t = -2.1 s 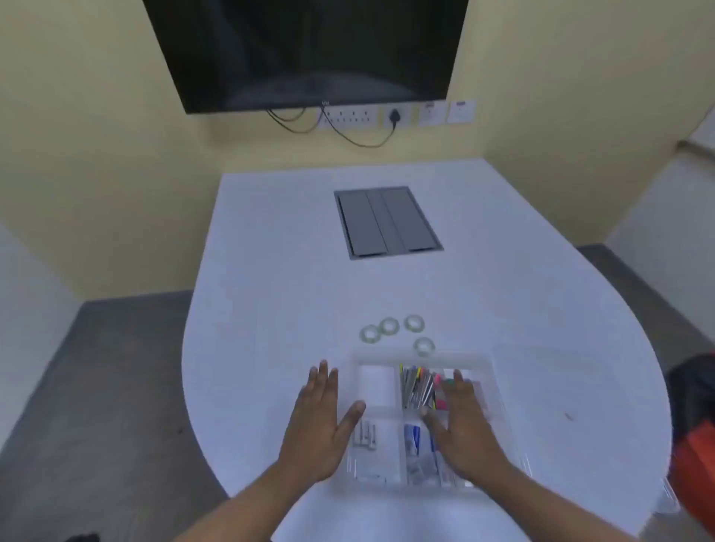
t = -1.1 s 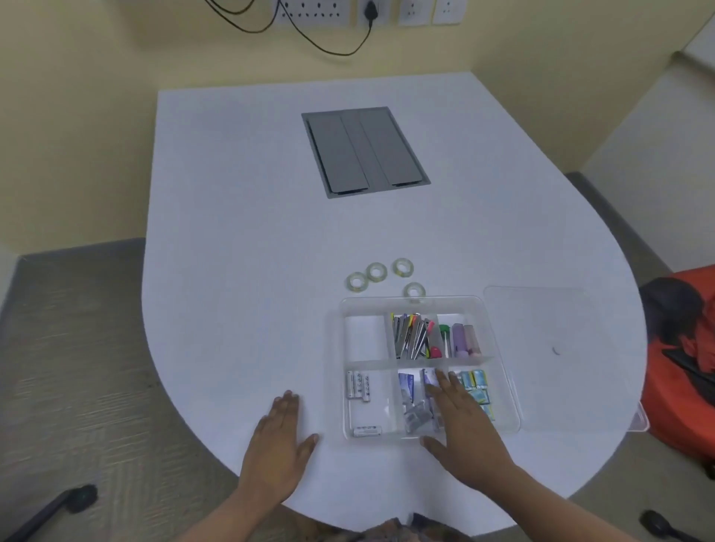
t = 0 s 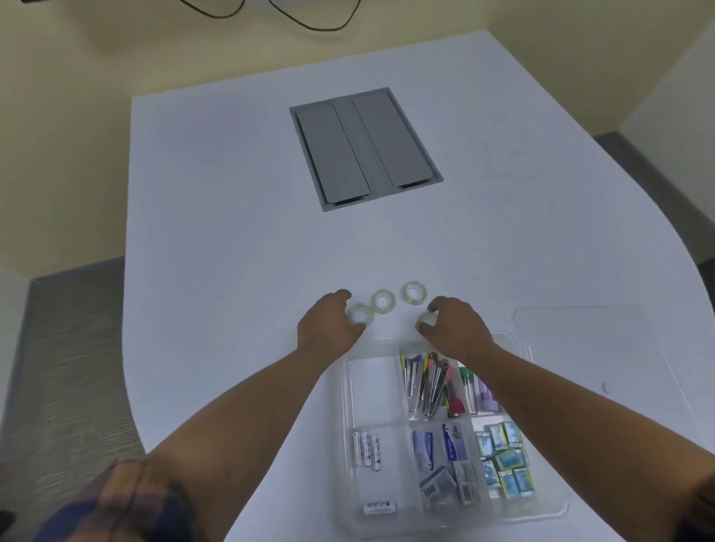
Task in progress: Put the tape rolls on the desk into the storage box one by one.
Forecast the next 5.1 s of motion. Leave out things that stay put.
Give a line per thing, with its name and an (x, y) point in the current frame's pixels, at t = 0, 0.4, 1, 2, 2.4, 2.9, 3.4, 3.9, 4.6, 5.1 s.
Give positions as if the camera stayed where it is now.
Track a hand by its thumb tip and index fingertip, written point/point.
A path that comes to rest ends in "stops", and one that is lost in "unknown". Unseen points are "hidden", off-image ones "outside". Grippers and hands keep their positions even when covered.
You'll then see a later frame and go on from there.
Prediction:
clear tape roll: (360, 315) (363, 314) (370, 352) (388, 405) stops
clear tape roll: (413, 293) (413, 293) (413, 293) (413, 293) (413, 293) (413, 293) (413, 293) (410, 294) (372, 379) (367, 398)
clear tape roll: (428, 321) (426, 322) (425, 320) (425, 315) (389, 343) (372, 388) stops
left hand: (366, 323)/(348, 292) (372, 328)/(356, 299) (379, 370)/(371, 336) (365, 379)/(360, 363) (337, 399)/(300, 355) stops
right hand: (419, 322)/(430, 308) (417, 326)/(432, 313) (415, 325)/(436, 306) (422, 326)/(431, 307) (383, 362)/(384, 325) (375, 402)/(371, 372) (398, 317)/(400, 301) (412, 305)/(415, 282) (374, 396)/(373, 386) (367, 411)/(365, 397)

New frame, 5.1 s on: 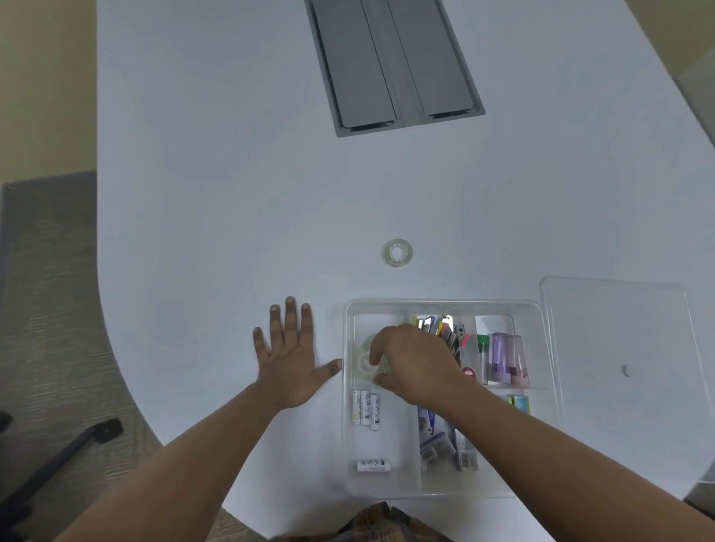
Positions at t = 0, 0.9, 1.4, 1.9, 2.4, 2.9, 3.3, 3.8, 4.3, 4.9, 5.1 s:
clear tape roll: (398, 253) (398, 253) (402, 252) (382, 248) (397, 322) (401, 332) (399, 328) (394, 328) (390, 328) (378, 343) (372, 347)
left hand: (343, 358)/(304, 305) (350, 284)/(346, 268) (401, 266)/(402, 240) (385, 264)/(379, 238) (397, 343)/(399, 316) (388, 330)/(380, 333) (382, 329)/(386, 325) (324, 362)/(291, 319) (332, 371)/(294, 318) stops
right hand: (372, 373)/(371, 357) (411, 325)/(426, 285) (416, 323)/(428, 285) (415, 323)/(427, 286) (416, 325)/(427, 287) (419, 324)/(426, 289) (427, 319)/(427, 288) (410, 336)/(406, 320) (410, 351)/(401, 343) (393, 360)/(382, 352) (396, 363)/(381, 358)

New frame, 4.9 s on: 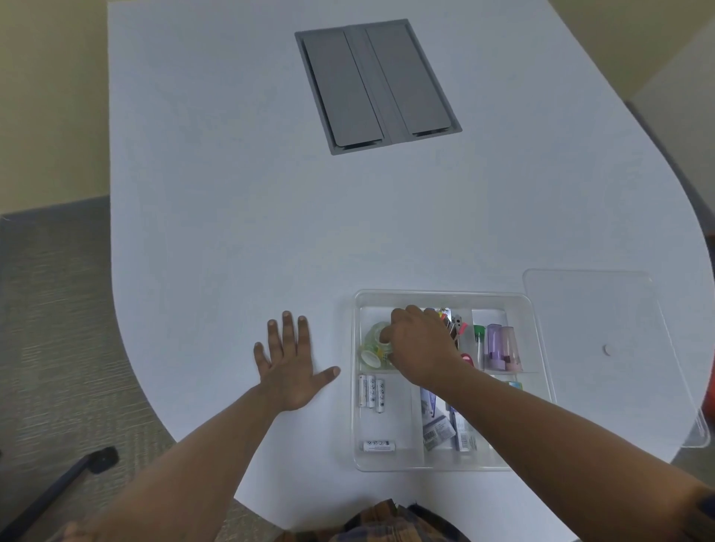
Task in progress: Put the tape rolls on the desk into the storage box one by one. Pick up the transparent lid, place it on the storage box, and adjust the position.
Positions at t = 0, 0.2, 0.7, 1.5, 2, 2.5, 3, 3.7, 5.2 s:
clear tape roll: (381, 334) (376, 337) (373, 320) stops
clear tape roll: (371, 356) (371, 356) (371, 356) (371, 356) (377, 352) (392, 355) (389, 354) hidden (390, 358)
left hand: (340, 367)/(298, 317) (340, 367)/(298, 317) (339, 367)/(297, 317) (340, 367)/(298, 318) (340, 367)/(298, 317) (340, 367)/(298, 318) (340, 366)/(297, 317) (340, 366)/(297, 318) (396, 444)/(362, 378)
right hand: (395, 349)/(384, 343) (398, 351)/(384, 349) (400, 338)/(382, 331) (403, 336)/(398, 333) (387, 345)/(394, 345) (411, 338)/(402, 339) (405, 345)/(397, 347) (377, 363)/(387, 365) (562, 429)/(568, 413)

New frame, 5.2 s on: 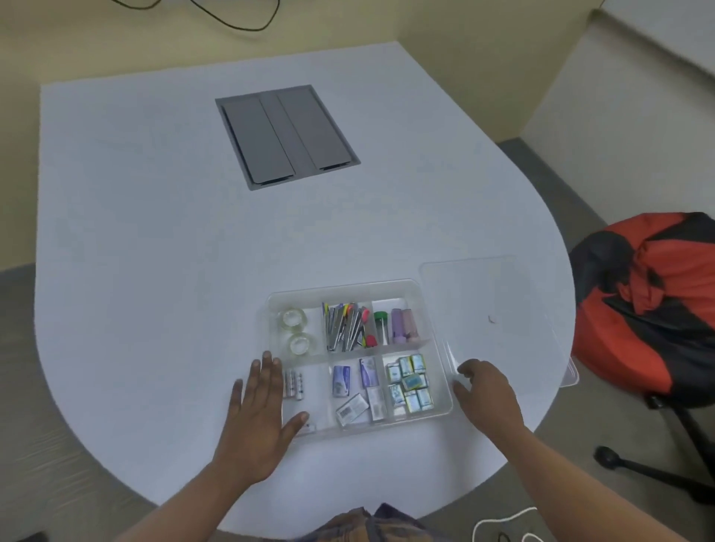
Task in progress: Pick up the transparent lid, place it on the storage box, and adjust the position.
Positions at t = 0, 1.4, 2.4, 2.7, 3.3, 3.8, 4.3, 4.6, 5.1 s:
transparent lid: (494, 321) (457, 231) (362, 326) (365, 350) (361, 357) (359, 356) (358, 356) (351, 345) (349, 344)
left hand: (301, 410)/(270, 360) (350, 295)/(312, 255) (244, 307)/(239, 300) (287, 348)/(254, 310) (316, 381)/(274, 333) (309, 384)/(272, 313) (287, 401)/(274, 303) (281, 382)/(274, 288) (276, 410)/(273, 317)
right hand: (455, 383)/(459, 371) (576, 200)/(602, 194) (448, 311)/(446, 274) (426, 337)/(437, 311) (405, 342)/(419, 311) (397, 351)/(411, 292) (419, 378)/(409, 289) (409, 372)/(408, 283) (417, 405)/(409, 315)

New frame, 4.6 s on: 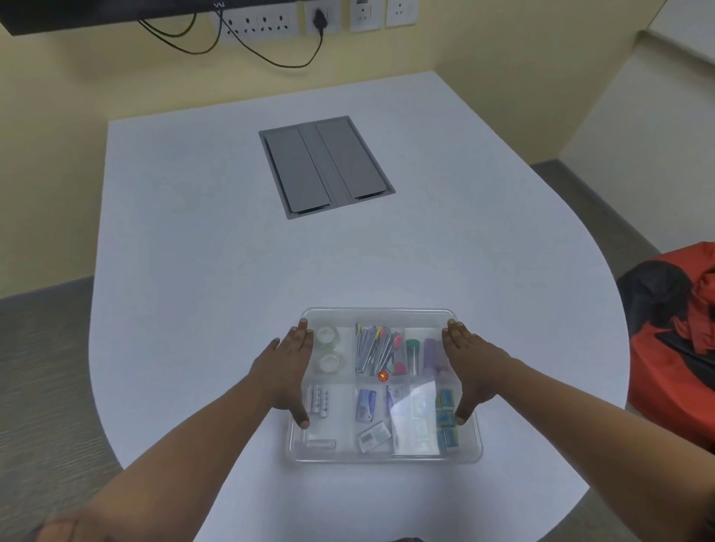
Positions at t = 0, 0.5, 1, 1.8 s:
left hand: (314, 421)/(310, 322) (309, 451)/(308, 352) (310, 442)/(307, 346) (334, 400)/(311, 320)
right hand: (447, 419)/(445, 321) (455, 456)/(447, 357) (448, 437)/(442, 351) (425, 377)/(448, 323)

